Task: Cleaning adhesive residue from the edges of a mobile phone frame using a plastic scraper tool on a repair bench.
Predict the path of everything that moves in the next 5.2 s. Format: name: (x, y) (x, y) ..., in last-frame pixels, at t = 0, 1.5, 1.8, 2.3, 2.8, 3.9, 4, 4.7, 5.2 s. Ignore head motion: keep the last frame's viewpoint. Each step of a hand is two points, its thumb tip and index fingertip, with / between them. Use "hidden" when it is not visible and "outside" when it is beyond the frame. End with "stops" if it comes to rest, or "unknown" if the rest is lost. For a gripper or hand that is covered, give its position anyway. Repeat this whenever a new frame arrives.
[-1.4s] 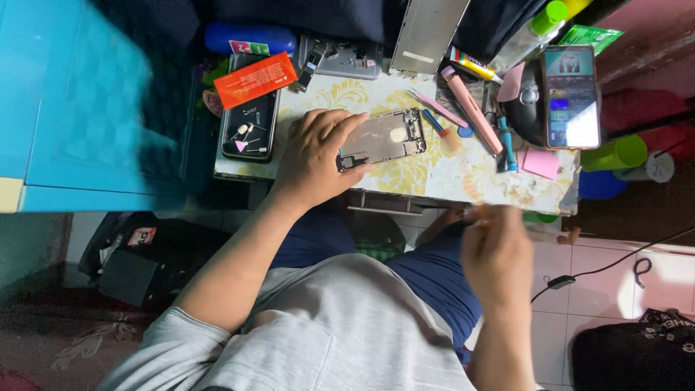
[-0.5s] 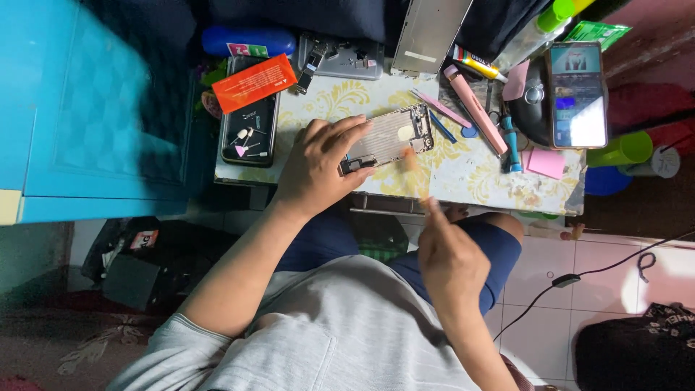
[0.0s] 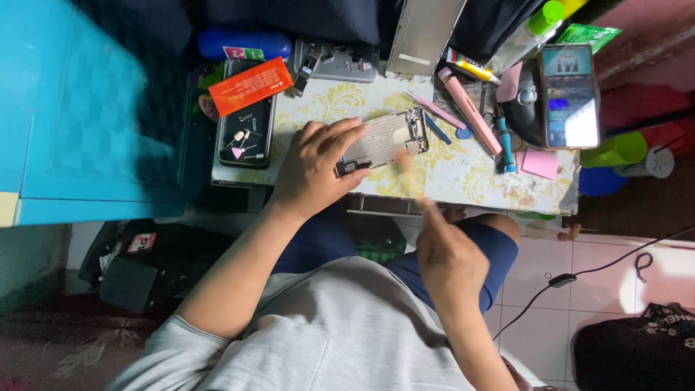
orange toothbrush: (421, 200) (454, 169) (449, 167) (448, 143) (444, 145) (459, 149) (445, 151) (451, 175) (451, 163)
right hand: (431, 226)/(424, 205) (461, 197)/(459, 179) (456, 195)/(454, 176) (456, 178)/(452, 154) (450, 173)/(444, 154) (461, 181)/(462, 159) (450, 184)/(448, 161) (463, 200)/(455, 182) (461, 191)/(455, 171)

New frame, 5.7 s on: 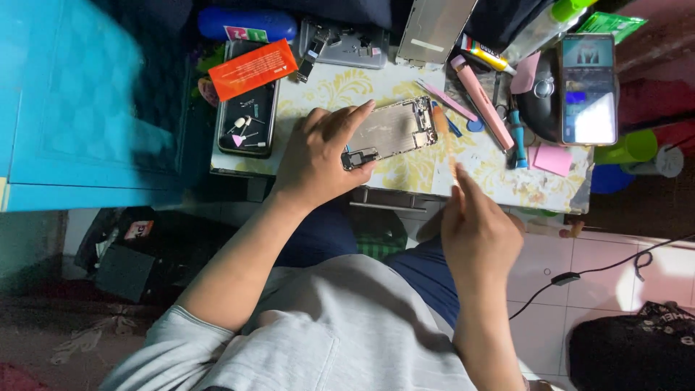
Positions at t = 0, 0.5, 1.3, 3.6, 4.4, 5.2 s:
orange toothbrush: (453, 161) (432, 186) (437, 185) hidden (425, 190) (399, 170)
left hand: (369, 163)/(374, 105) (368, 163)/(373, 109) (365, 164)/(368, 102) (376, 159)/(376, 123) (369, 165)/(366, 103) (369, 165)/(364, 96)
right hand: (459, 189)/(457, 169) (441, 214)/(434, 195) (443, 211)/(440, 191) (533, 374)/(521, 363) (444, 210)/(439, 182) (413, 193)/(401, 174)

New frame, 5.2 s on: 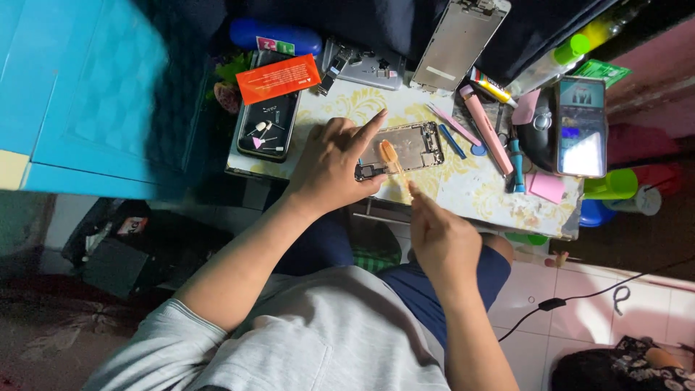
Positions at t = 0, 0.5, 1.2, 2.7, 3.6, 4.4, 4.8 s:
orange toothbrush: (409, 185) (415, 169) (406, 169) (452, 158) (459, 199) (436, 212) (465, 212)
left hand: (382, 178)/(386, 113) (381, 177)/(388, 113) (376, 173)/(367, 100) (377, 173)/(371, 113) (378, 174)/(375, 116) (377, 175)/(376, 118) (376, 176)/(377, 121)
right hand: (422, 208)/(411, 189) (427, 190)/(417, 175) (412, 186)/(407, 175) (450, 173)/(447, 160) (454, 222)/(452, 206) (441, 233)/(438, 222) (468, 227)/(460, 217)

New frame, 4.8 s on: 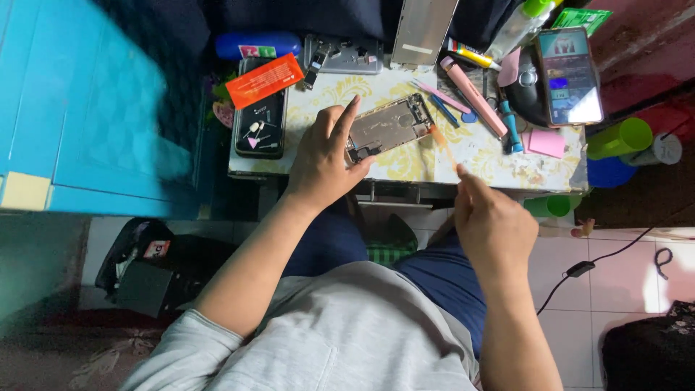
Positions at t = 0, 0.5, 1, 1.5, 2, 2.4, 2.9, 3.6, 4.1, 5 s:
orange toothbrush: (457, 168) (499, 156) (510, 123) (496, 129) stops
pink pen-shaped rotary tool: (477, 99) (477, 99) (477, 99) (477, 99) (470, 82) (416, 182) (399, 234) (530, 262) (452, 249) (479, 276)
small translucent pink cap: (447, 63) (447, 63) (447, 63) (447, 63) (440, 59) (382, 155) (355, 229) hidden hidden hidden
left hand: (370, 156)/(359, 98) (371, 158)/(361, 104) (385, 167)/(370, 113) (390, 177)/(373, 123) (386, 172)/(366, 124) (366, 216)/(368, 153) (371, 248)/(375, 212) (360, 239)/(360, 254) (403, 147)/(408, 132) (439, 254)/(439, 242)
right hand: (466, 187)/(458, 179) (505, 185)/(507, 164) (515, 147)/(521, 123) (489, 135)/(501, 123) (477, 99)/(488, 89) (423, 193)/(420, 187) (411, 247)/(410, 239) (542, 260)/(527, 246) (433, 236)/(420, 235) (453, 268)/(453, 260)

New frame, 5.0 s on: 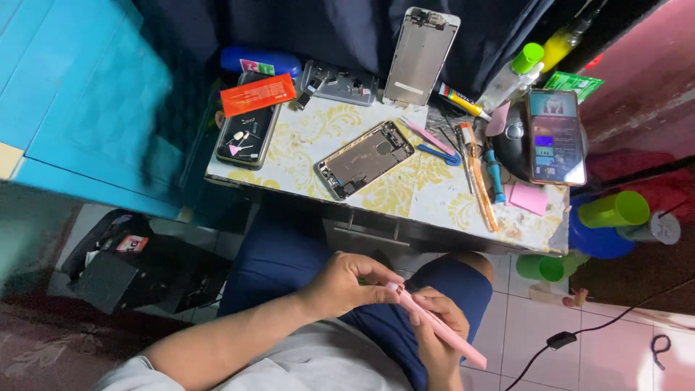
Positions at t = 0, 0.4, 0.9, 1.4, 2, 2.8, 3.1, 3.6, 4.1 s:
metal phone back frame: (365, 160) (365, 160) (365, 160) (365, 160) hidden hidden (369, 157) (354, 149) (351, 147)
pink pen-shaped rotary tool: (438, 327) (444, 329) (436, 301) (434, 289) (433, 286) (433, 287) (429, 285) (420, 283) (419, 285)
left hand: (399, 295)/(402, 283) (405, 301)/(403, 290) (446, 198)/(430, 195) (426, 162)/(432, 154) (459, 153)/(438, 154) (439, 135)/(440, 138) (370, 193)/(368, 158) (350, 177)/(358, 143) (228, 149)/(228, 147)
right hand: (413, 313)/(416, 304) (415, 319)/(420, 306) (418, 279)/(415, 277) (416, 270)/(413, 268) (411, 268)/(408, 265) (415, 270)/(409, 266) (413, 268)/(407, 266) (415, 272)/(406, 260) (415, 275)/(415, 274)

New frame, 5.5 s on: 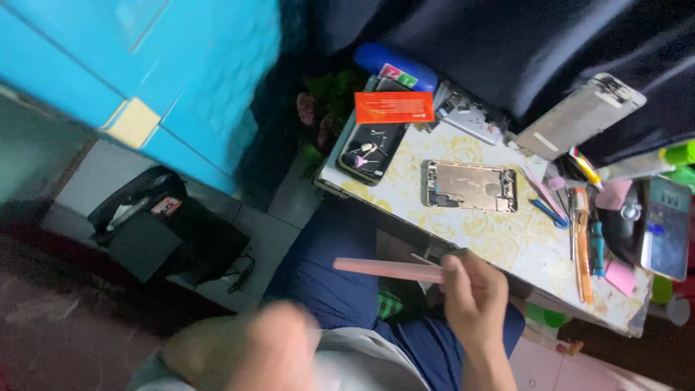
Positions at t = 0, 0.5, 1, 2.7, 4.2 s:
pink pen-shaped rotary tool: (402, 270) (477, 309) (443, 307) (432, 282) (414, 291)
left hand: (338, 305)/(332, 302) outside/(391, 384) (450, 322)/(442, 297) (424, 293)/(421, 283) (398, 291)/(388, 327)
right hand: (449, 258)/(452, 292) (545, 302)/(516, 312) (467, 282)/(469, 324) (463, 252)/(468, 282) (426, 310)/(429, 308)

